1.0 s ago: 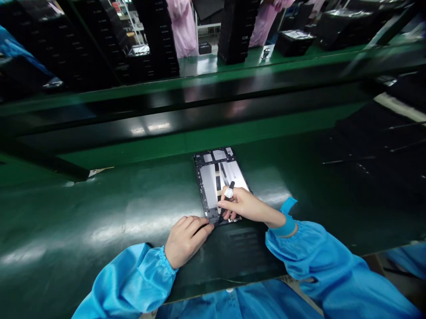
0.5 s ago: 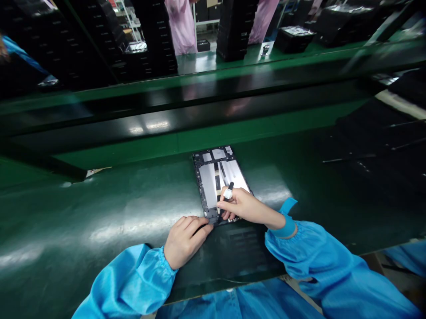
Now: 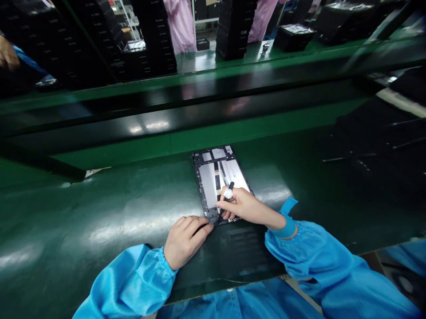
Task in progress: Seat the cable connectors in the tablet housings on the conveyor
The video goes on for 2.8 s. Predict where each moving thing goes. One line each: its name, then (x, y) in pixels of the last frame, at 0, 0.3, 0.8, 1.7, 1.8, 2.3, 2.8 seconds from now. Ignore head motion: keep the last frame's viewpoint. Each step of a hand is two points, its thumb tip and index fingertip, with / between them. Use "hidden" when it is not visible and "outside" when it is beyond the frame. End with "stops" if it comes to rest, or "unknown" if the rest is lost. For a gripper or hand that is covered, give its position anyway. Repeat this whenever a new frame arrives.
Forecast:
black pen-like tool with white tip: (226, 198) (226, 198) (242, 202) (241, 202) (241, 202) (244, 201) (271, 188)
left hand: (207, 231)/(212, 227) (206, 232)/(213, 226) (205, 232)/(216, 224) (206, 232)/(218, 221) (206, 232)/(218, 221) (209, 230)/(222, 221) (226, 219)/(228, 204)
right hand: (214, 206)/(220, 206) (215, 205)/(222, 206) (231, 203)/(235, 207) (231, 205)/(234, 208) (231, 204)/(234, 208) (233, 202)/(238, 207) (258, 184)/(252, 182)

